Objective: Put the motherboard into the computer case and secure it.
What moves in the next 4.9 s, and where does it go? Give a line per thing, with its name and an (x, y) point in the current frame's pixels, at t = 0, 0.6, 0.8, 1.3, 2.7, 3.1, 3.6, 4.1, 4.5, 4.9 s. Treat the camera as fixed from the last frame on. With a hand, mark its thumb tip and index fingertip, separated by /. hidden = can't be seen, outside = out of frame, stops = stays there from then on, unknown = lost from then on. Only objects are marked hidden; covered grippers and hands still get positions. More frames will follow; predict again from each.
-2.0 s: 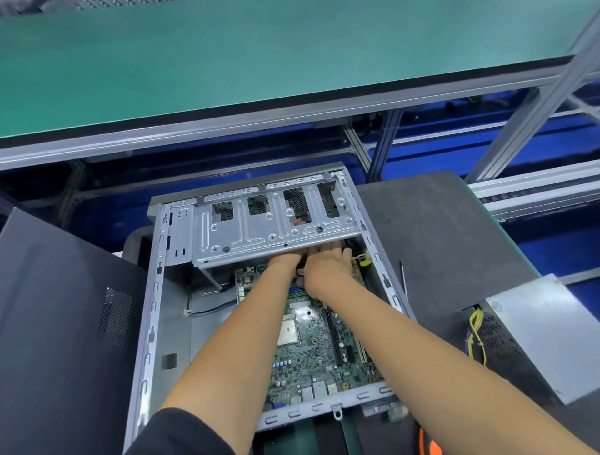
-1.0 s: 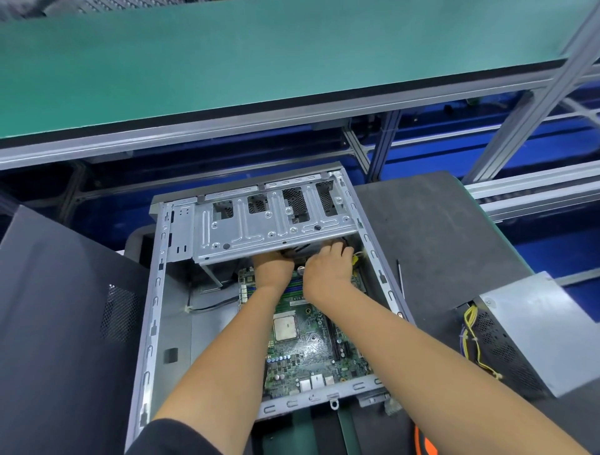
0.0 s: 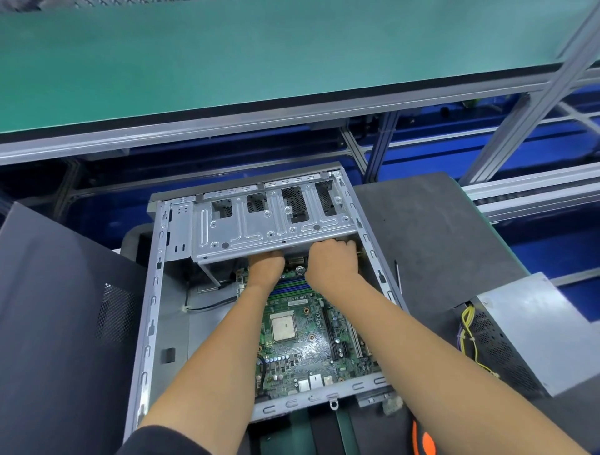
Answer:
left hand: (278, 249)/(283, 257) (276, 258)/(278, 265) (285, 254)/(285, 269) (287, 245)/(284, 248) (280, 249)/(288, 249) (271, 262)/(274, 267) (271, 253)/(276, 259) (274, 242)/(279, 243) (279, 243)/(286, 246) (275, 252)/(270, 262)
right hand: (309, 263)/(319, 256) (306, 282)/(307, 263) (310, 275)/(310, 255) (310, 271)/(318, 256) (300, 261)/(296, 262) (296, 274)/(287, 270) (290, 270)/(296, 266) (317, 256)/(315, 253) (308, 247)/(313, 240) (312, 245)/(327, 237)

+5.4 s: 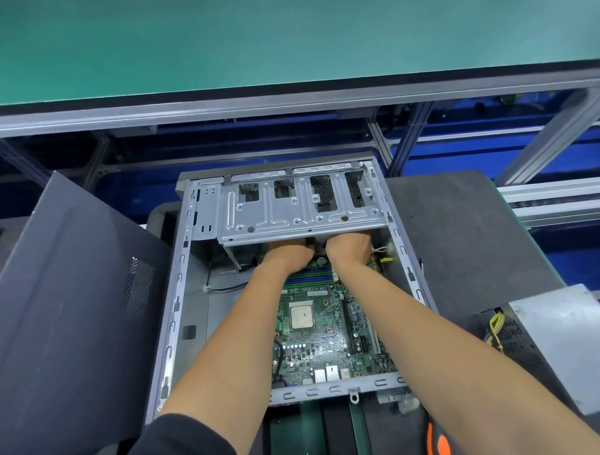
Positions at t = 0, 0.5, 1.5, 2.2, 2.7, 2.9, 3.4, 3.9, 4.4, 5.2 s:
black cable with orange connector: hidden hidden (331, 276) (363, 313) (364, 332) (364, 332) (364, 353) (373, 365) stops
thin black cable with white tag: (234, 288) (234, 288) (234, 288) (234, 288) (234, 288) (234, 288) (238, 276) (239, 274) (249, 270) (266, 281)
left hand: (315, 242)/(311, 245) (300, 247)/(302, 255) (330, 297)/(317, 303) (294, 274)/(278, 251) (297, 275)/(277, 250) (294, 275)/(277, 250) (230, 282)/(233, 276) (244, 292)/(232, 282) (249, 280)/(238, 291) (260, 288)/(253, 293)
right hand: (335, 237)/(334, 243) (342, 231)/(336, 222) (331, 252)/(334, 260) (365, 280)/(363, 278) (316, 297)/(326, 289) (300, 357)/(301, 338) (288, 342)/(338, 357) (331, 337)/(339, 327) (317, 330)/(333, 323) (280, 298)/(279, 274)

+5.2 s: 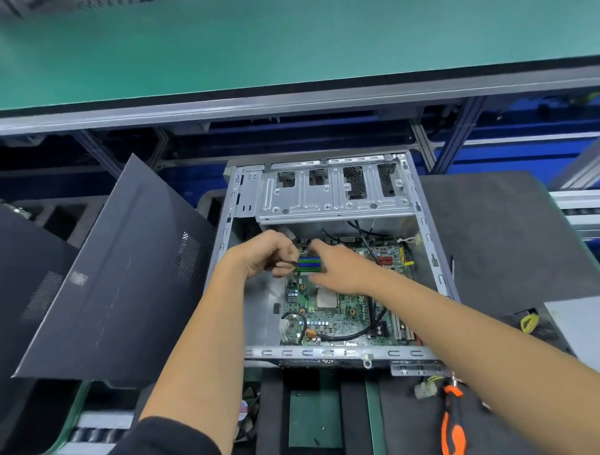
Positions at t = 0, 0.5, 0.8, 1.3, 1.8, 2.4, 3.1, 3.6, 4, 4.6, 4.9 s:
black cable with orange connector: (384, 311) (384, 311) (384, 311) (384, 311) (384, 311) (384, 311) (384, 311) (384, 311) (384, 311) (359, 319) (355, 327)
thin black cable with white tag: (294, 251) (283, 254) (282, 272) (284, 251) (287, 259) (296, 245) (316, 244) (309, 227) stops
left hand: (289, 261)/(282, 264) (281, 260)/(283, 273) (287, 259)/(285, 264) (273, 250)/(271, 259) (277, 254)/(271, 259) (287, 244)/(289, 239) (312, 238)/(303, 247) (308, 268)/(310, 262) (310, 336)/(309, 321) (297, 333)/(304, 338) (293, 326)/(306, 338)
right hand: (307, 275)/(307, 254) (296, 250)/(295, 264) (281, 298)/(292, 302) (310, 258)/(291, 238) (300, 249)/(307, 249) (298, 250)/(310, 237) (358, 261)/(365, 266) (336, 287)/(343, 285) (350, 339)/(346, 325) (351, 331)/(359, 318) (357, 322)/(347, 313)

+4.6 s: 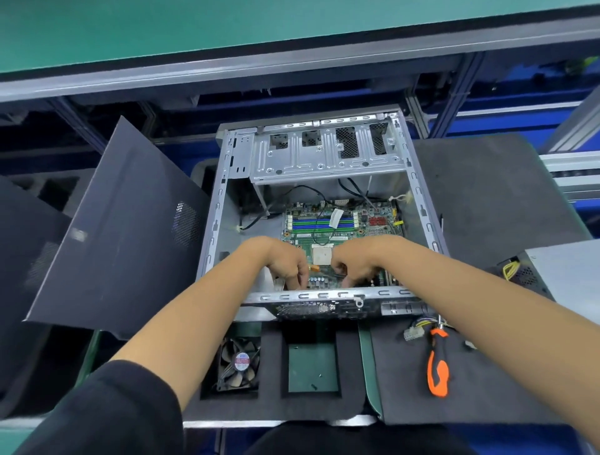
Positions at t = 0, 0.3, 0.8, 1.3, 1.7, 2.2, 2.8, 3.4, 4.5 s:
black cable with orange connector: (352, 267) (350, 294) (359, 297) (348, 291) (355, 286) (364, 280) (370, 284) (370, 297) (370, 253)
left hand: (293, 289)/(300, 293) (289, 282)/(302, 291) (285, 273)/(296, 290) (282, 282)/(285, 281) (279, 281)/(284, 280) (298, 255)/(299, 263) (312, 281)/(317, 269) (309, 274)/(308, 272) (283, 244)/(277, 245)
right hand: (344, 285)/(352, 271) (350, 276)/(340, 268) (353, 288)/(357, 291) (359, 279)/(361, 280) (354, 279)/(359, 284) (354, 275)/(360, 281) (355, 280)/(353, 286) (351, 289)/(363, 283) (349, 278)/(355, 277)

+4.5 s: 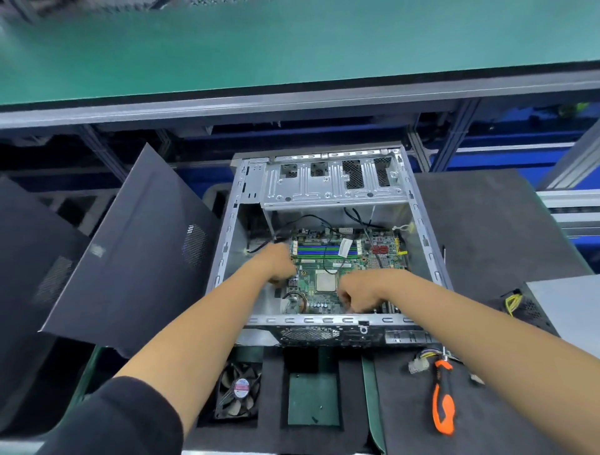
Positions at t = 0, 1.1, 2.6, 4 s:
black cable with orange connector: (375, 277) (395, 247) (393, 259) (391, 256)
left hand: (289, 268)/(283, 269) (306, 265)/(282, 256) (306, 276)/(287, 264) (298, 268)/(284, 265)
right hand: (353, 304)/(359, 303) (380, 267)/(379, 264) (360, 273)/(386, 273) (356, 272)/(382, 271)

